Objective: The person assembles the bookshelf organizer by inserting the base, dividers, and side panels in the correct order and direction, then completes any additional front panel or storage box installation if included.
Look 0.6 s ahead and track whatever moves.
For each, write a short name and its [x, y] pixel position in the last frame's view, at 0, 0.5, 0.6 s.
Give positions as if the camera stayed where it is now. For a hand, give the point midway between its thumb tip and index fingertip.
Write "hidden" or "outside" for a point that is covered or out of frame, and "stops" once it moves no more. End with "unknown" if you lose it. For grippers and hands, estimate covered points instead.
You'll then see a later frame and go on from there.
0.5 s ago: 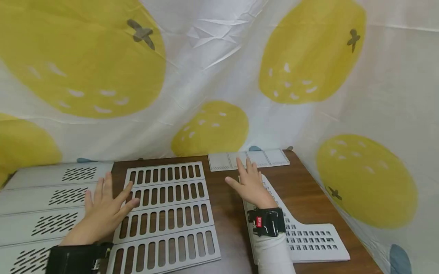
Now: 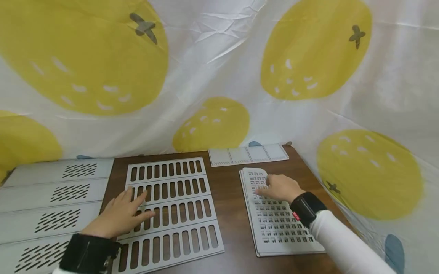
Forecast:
gray L-shaped perforated divider: [274, 215] [278, 226] [279, 226]
right hand: [255, 186] [268, 203] [269, 203]

